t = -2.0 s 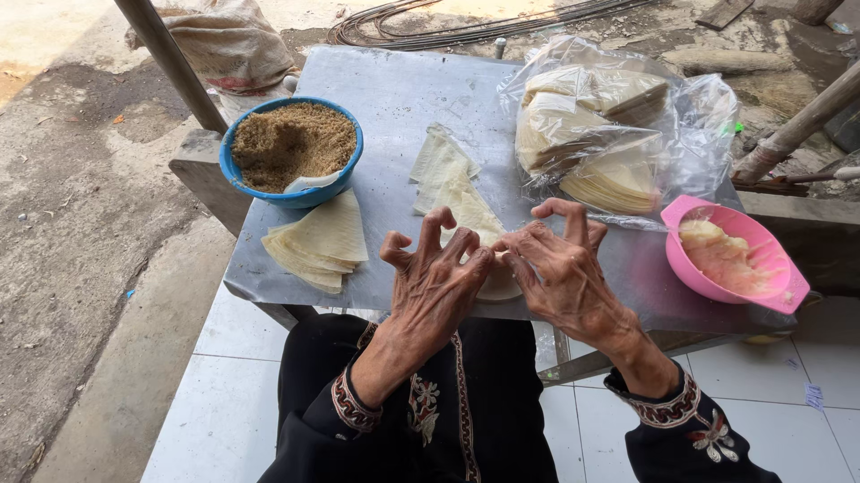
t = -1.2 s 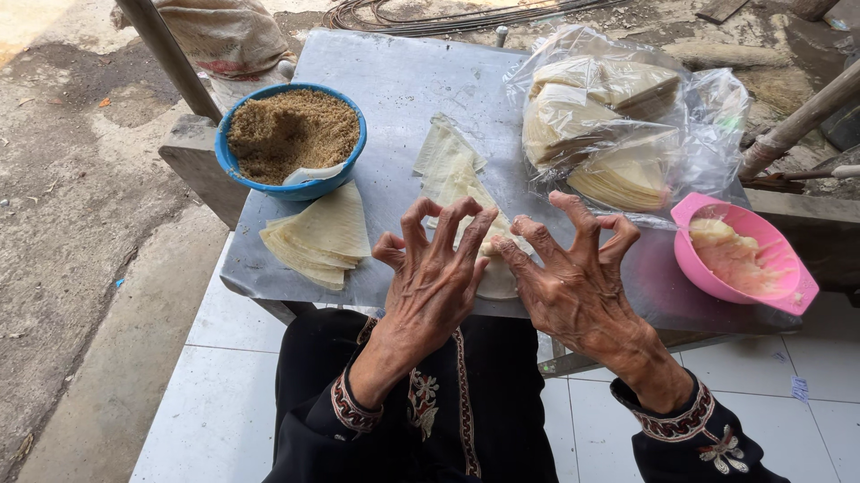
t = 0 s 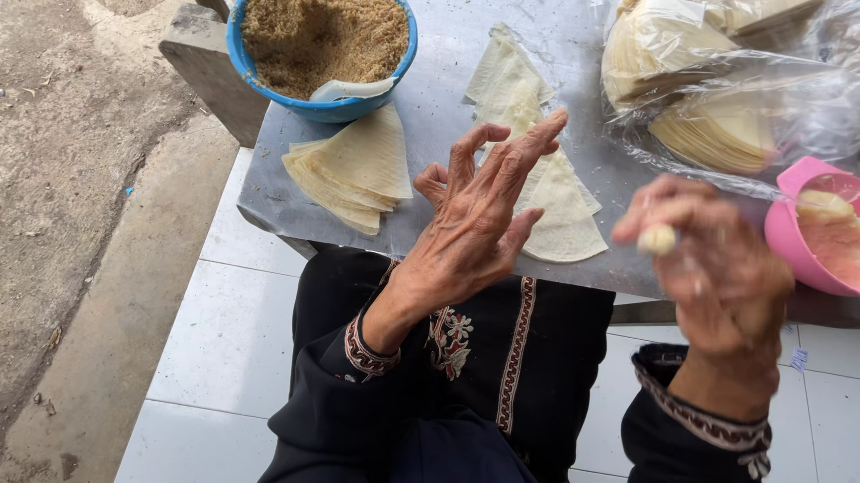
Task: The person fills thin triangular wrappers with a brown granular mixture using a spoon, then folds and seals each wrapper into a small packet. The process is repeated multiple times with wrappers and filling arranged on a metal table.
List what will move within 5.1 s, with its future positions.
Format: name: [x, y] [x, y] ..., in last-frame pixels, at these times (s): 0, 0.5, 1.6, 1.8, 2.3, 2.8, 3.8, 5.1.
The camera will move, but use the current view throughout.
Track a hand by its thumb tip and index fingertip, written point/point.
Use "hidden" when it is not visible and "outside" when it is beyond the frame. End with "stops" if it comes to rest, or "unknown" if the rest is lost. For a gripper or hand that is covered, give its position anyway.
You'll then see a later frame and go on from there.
white plastic spoon: [355, 89] [355, 89] [355, 89] [361, 66] [350, 46] [528, 87] [655, 181] [397, 62]
left hand: [536, 222]/[555, 119] [545, 224]/[533, 119] [550, 272]/[549, 246] [556, 275]/[551, 249] [551, 267]/[547, 226] [535, 268]/[521, 236] [539, 249]/[529, 221] [548, 248]/[539, 202]
right hand: [651, 255]/[640, 231] [413, 240]/[423, 230] [528, 140]/[515, 85] [395, 82]/[374, 35] [413, 2]/[403, 23] [628, 63]/[602, 72] [731, 205]/[730, 189] [629, 248]/[632, 232]

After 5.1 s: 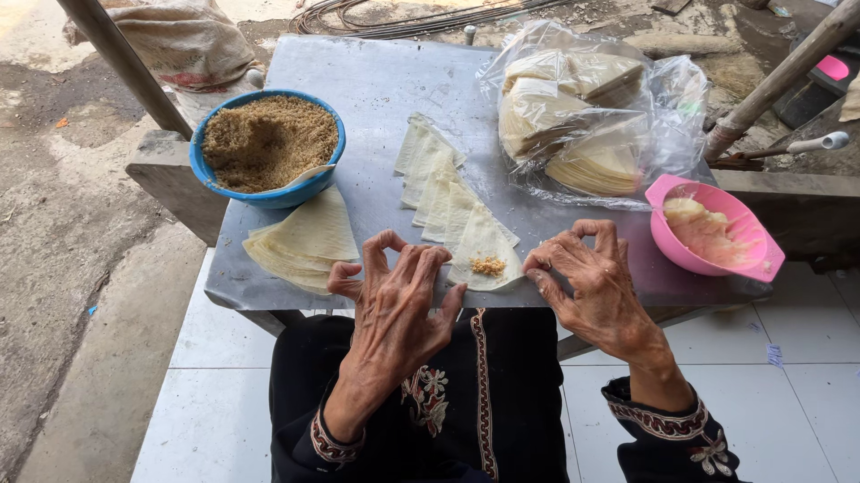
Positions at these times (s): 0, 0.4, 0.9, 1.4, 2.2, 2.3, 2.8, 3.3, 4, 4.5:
thin triangular pastry wrapper: [485, 258] [485, 258] [485, 258] [489, 257] [489, 249] [488, 250] [488, 244] [487, 246] [486, 242] [482, 234]
left hand: [462, 291]/[446, 255] [462, 294]/[460, 262] [444, 282]/[458, 265] [451, 286]/[466, 261] [479, 291]/[479, 274] [478, 287]/[478, 273] [487, 289]/[476, 263] [467, 258]/[482, 241] [466, 263]/[473, 253] [472, 259]/[475, 246]
right hand: [532, 280]/[529, 267] [526, 284]/[522, 258] [529, 278]/[536, 259] [518, 276]/[519, 253] [509, 271]/[509, 248] [506, 271]/[497, 258] [504, 272]/[495, 256] [499, 263]/[491, 247] stops

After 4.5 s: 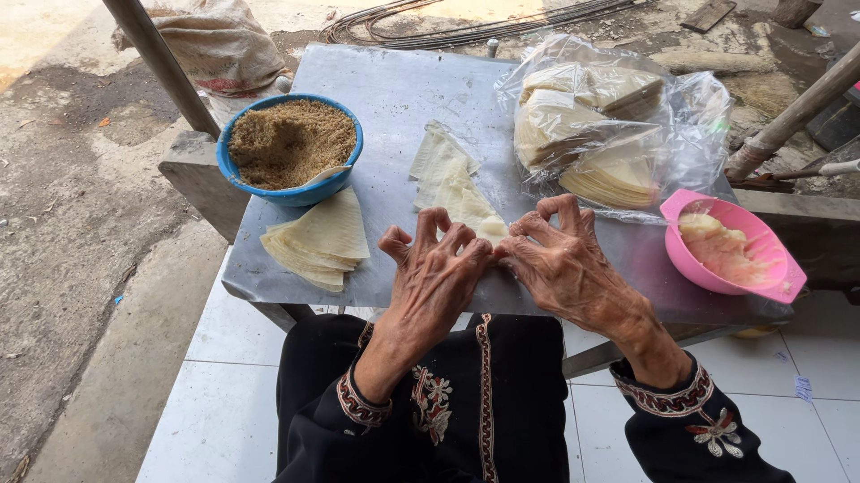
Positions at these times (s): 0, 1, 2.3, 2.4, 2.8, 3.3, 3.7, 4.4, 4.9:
thin triangular pastry wrapper: [493, 241] [491, 236] [482, 223] [486, 220] [488, 212] [481, 201] [509, 275] hidden hidden
left hand: [482, 265]/[485, 252] [481, 261]/[481, 245] [476, 258]/[467, 188] [475, 256]/[476, 188] [471, 260]/[469, 184] [478, 265]/[469, 180] [463, 284]/[432, 209] [291, 284]/[186, 264] [330, 262]/[289, 248]
right hand: [508, 264]/[501, 248] [500, 255]/[496, 239] [503, 247]/[488, 220] [499, 244]/[487, 211] [509, 236]/[489, 182] [493, 207]/[491, 193] [512, 297]/[506, 278] [411, 287]/[410, 280] [390, 446]/[393, 438]

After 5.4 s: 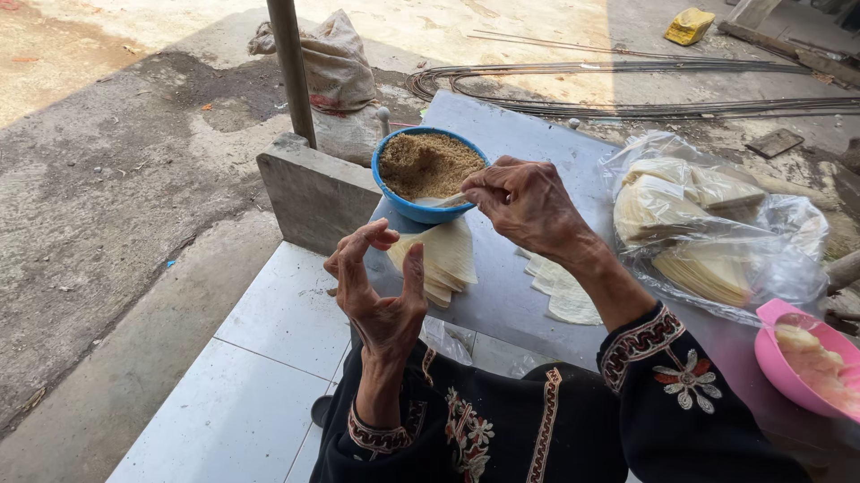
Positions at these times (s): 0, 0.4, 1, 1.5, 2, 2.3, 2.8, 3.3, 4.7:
white plastic spoon: [446, 201] [438, 183] [560, 210] [626, 295] [630, 296] [650, 278] [470, 192] [462, 190] [462, 190]
thin triangular pastry wrapper: [574, 302] [574, 302] [574, 302] [574, 302] [574, 302] [574, 302] [574, 302] [574, 302] [580, 281]
left hand: [421, 247]/[382, 222] [415, 242]/[373, 218] [524, 293]/[520, 261] [569, 323]/[562, 298] [572, 320]/[566, 300] [571, 320]/[561, 303] [576, 319]/[564, 304] [572, 317]/[568, 309] [581, 300]/[584, 294]
right hand: [463, 192]/[459, 187] [469, 168]/[457, 166] [632, 207]/[612, 206] [691, 307]/[678, 295] [694, 316]/[689, 305] [715, 302]/[712, 291] [510, 188]/[503, 171] [630, 322]/[638, 309] [604, 325]/[604, 291]

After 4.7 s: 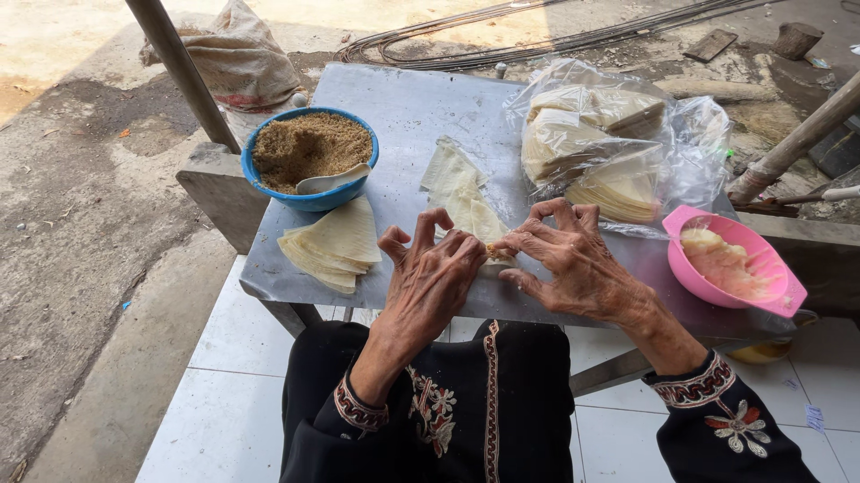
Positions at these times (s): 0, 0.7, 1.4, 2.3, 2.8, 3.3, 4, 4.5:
thin triangular pastry wrapper: [492, 241] [490, 235] [488, 232] [488, 227] [483, 216] [481, 214] [479, 211] [474, 211]
left hand: [478, 263]/[479, 257] [477, 252]/[486, 240] [479, 252]/[484, 242] [471, 248]/[477, 237] [460, 243]/[472, 220] [462, 242]/[472, 224] [454, 243]/[468, 215] [448, 248]/[460, 215]
right hand: [508, 282]/[500, 248] [507, 253]/[499, 239] [502, 244]/[493, 235] [501, 250]/[494, 232] [501, 226]/[491, 221] [498, 225]/[488, 214] [491, 219]/[482, 206] [501, 229]/[480, 211]

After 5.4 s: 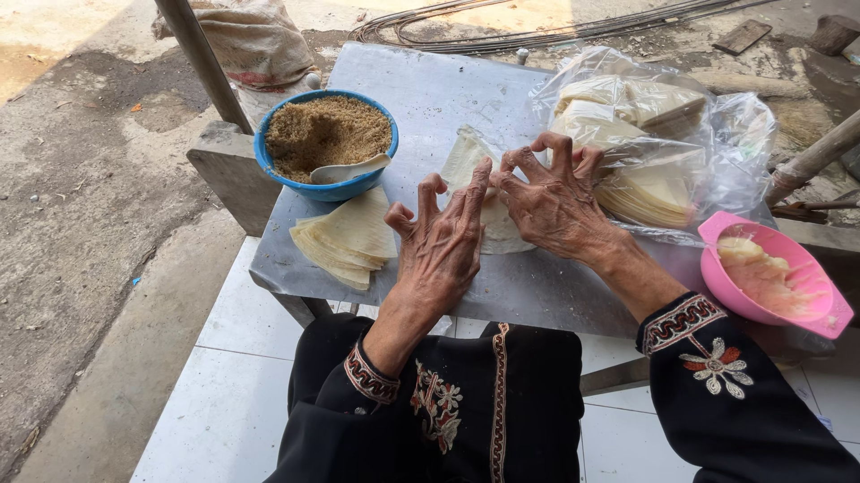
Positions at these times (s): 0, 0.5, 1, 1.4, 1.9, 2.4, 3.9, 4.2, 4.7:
white plastic spoon: [349, 169] [349, 169] [349, 169] [349, 169] [349, 169] [349, 169] [360, 169] [348, 166] [409, 126]
thin triangular pastry wrapper: [490, 199] [492, 192] [492, 192] [492, 192] [508, 192] [438, 373] hidden hidden hidden
left hand: [467, 236]/[482, 162] [469, 235]/[482, 164] [469, 233]/[481, 195] [464, 238]/[480, 195] [462, 234]/[488, 167] [468, 217]/[457, 161] [489, 275]/[467, 244] [480, 269]/[454, 238] [473, 264]/[445, 240]
right hand: [506, 201]/[494, 182] [502, 198]/[499, 184] [525, 193]/[512, 189] [497, 197]/[499, 186] [521, 204]/[518, 186] [458, 374]/[453, 366] [374, 178]/[370, 138] [345, 147]/[345, 147] [439, 106]/[429, 121]

